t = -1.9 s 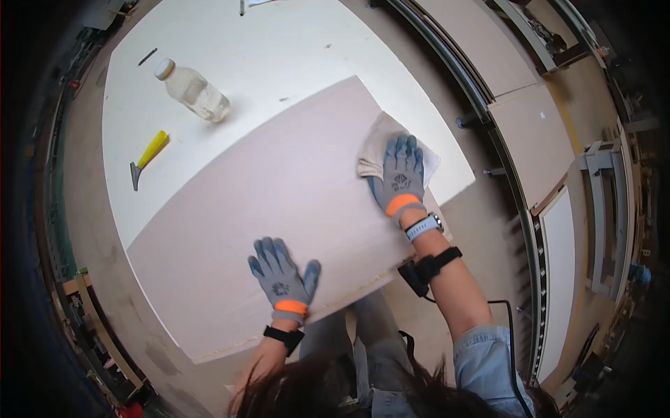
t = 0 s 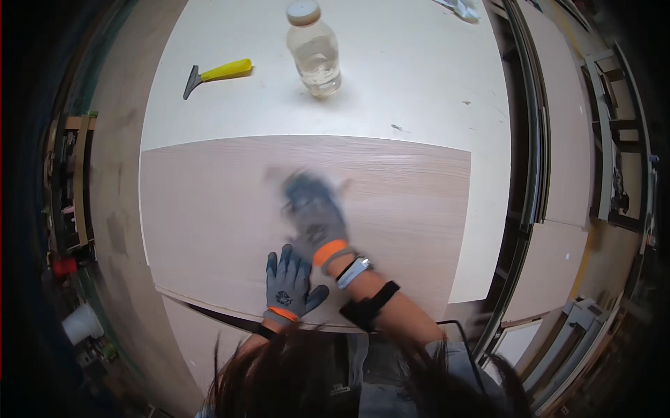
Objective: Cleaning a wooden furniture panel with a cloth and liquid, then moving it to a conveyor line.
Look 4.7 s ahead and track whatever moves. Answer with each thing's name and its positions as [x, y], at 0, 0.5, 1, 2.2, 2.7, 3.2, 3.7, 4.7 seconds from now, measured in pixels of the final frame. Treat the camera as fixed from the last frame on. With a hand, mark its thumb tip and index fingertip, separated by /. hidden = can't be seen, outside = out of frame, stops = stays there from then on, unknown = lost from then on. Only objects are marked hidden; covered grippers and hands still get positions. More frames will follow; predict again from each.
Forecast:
wooden panel with a groove: [304, 225] [304, 225] [304, 225] [304, 225] [304, 225] [305, 200] [307, 198] [339, 211]
beige cleaning cloth: [306, 193] [368, 186] [360, 228] [177, 248] [203, 162] [373, 337] [350, 300] [322, 315]
left hand: [323, 288]/[304, 259] [211, 277]/[190, 266] [166, 285]/[160, 288] [173, 289]/[171, 288] [177, 292]/[180, 291] [173, 258]/[175, 264] [185, 282]/[182, 277] [205, 165]/[196, 145]
right hand: [299, 234]/[307, 197] [336, 195]/[364, 167] [337, 252]/[362, 223] [185, 273]/[166, 248] [198, 185]/[209, 155] [396, 343]/[389, 334] [365, 293]/[358, 274] [329, 309]/[319, 308]

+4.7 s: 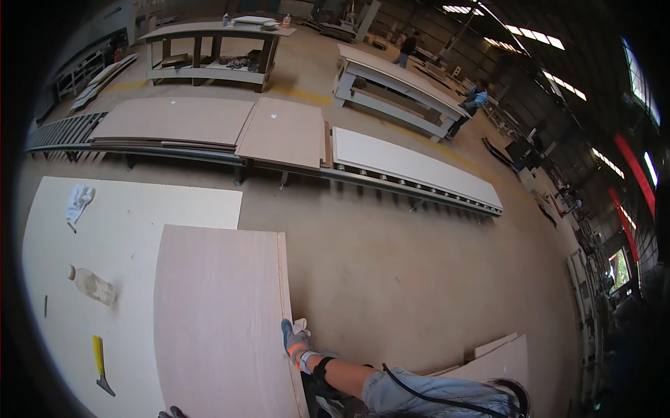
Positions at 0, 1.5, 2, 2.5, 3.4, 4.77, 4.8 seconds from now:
wooden panel with a groove: [223, 319] [301, 379] [335, 333] [370, 349] [353, 378] [340, 377] [338, 377]
beige cleaning cloth: [299, 328] hidden hidden hidden [300, 391] [308, 362] [306, 362]
left hand: [173, 410]/[163, 417] [475, 411]/[478, 413] [466, 245]/[462, 244] [467, 290]/[461, 271] [424, 358]/[419, 344] [374, 337]/[370, 325] [373, 336]/[368, 324]
right hand: [283, 320]/[299, 332] [251, 323]/[263, 344] [255, 339]/[277, 349] [292, 364]/[300, 356] [317, 398]/[299, 384] [321, 368]/[301, 365] [322, 367]/[301, 362]

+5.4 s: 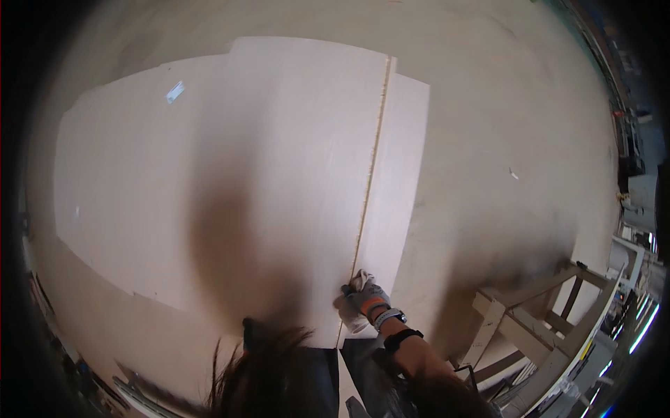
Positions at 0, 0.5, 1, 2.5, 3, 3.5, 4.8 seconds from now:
wooden panel with a groove: [288, 199] [296, 203] [297, 204] [297, 219] [297, 230] [297, 216] [297, 216]
beige cleaning cloth: [355, 301] [366, 298] [368, 299] [364, 326] [369, 340] [422, 328] [443, 412]
left hand: [255, 333]/[266, 334] [252, 320]/[268, 318] [249, 319]/[264, 318] [276, 324]/[289, 321] [289, 317]/[298, 312] [263, 364]/[265, 365] [439, 347]/[434, 344]
right hand: [345, 291]/[362, 280] [359, 287]/[374, 266] [357, 289]/[380, 272] [355, 317]/[367, 310] [359, 331]/[377, 317] [442, 319]/[427, 318] [446, 417]/[445, 411]

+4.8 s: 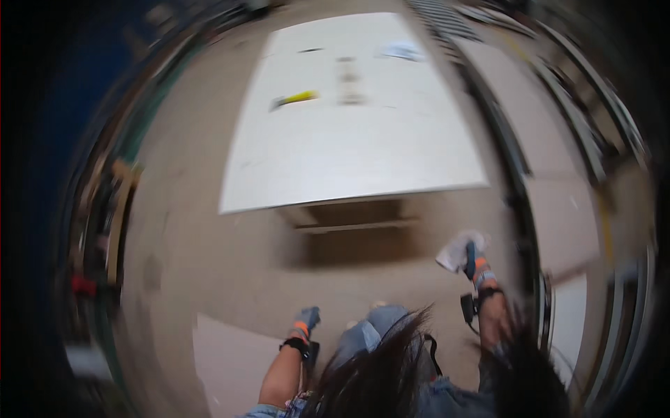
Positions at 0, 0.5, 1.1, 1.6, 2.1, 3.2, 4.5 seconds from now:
wooden panel with a white label: [563, 225] [563, 225] [563, 225] [563, 225] [563, 225] [558, 224] [550, 231]
beige cleaning cloth: [457, 251] [439, 407] [503, 335] [526, 337] [518, 334] [542, 317] hidden
left hand: [318, 314]/[316, 318] [352, 301]/[352, 296] [443, 269]/[437, 270] [487, 243]/[477, 243] [517, 235]/[511, 236] [512, 241]/[503, 242] [502, 200]/[493, 193]
right hand: [469, 243]/[460, 244] [474, 390]/[468, 384] [511, 332]/[506, 326] [529, 344]/[528, 340] [528, 334]/[523, 335] [547, 310]/[539, 320] [536, 302]/[522, 303]

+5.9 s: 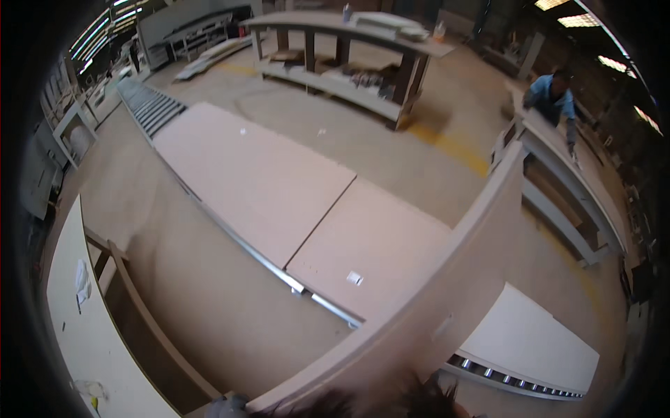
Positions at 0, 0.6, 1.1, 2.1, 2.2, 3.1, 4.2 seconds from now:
wooden panel with a white label: [440, 313] outside outside outside outside outside outside
right hand: [416, 377]/[415, 374] [409, 364]/[406, 357] [386, 401]/[380, 395] outside outside outside outside

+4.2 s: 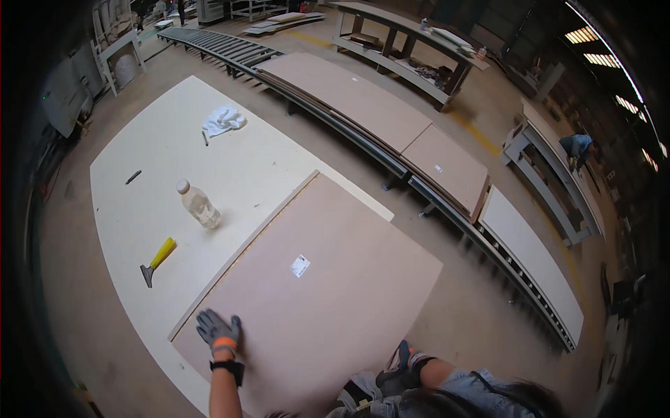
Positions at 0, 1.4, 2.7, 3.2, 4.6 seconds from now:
wooden panel with a white label: [314, 303] [284, 288] [290, 279] stops
beige cleaning cloth: hidden [432, 270] [315, 230] [315, 227] [315, 338]
clear plastic bottle: [199, 206] [199, 206] [197, 203] [228, 207] [311, 384]
left hand: [233, 320]/[205, 313] [274, 373]/[237, 366] [208, 212]/[186, 215] [247, 243]/[218, 227] [322, 388]/[285, 373]
right hand: [405, 353]/[399, 355] [426, 265]/[416, 268] [329, 213]/[310, 226] [325, 219]/[308, 226] [323, 317]/[298, 330]

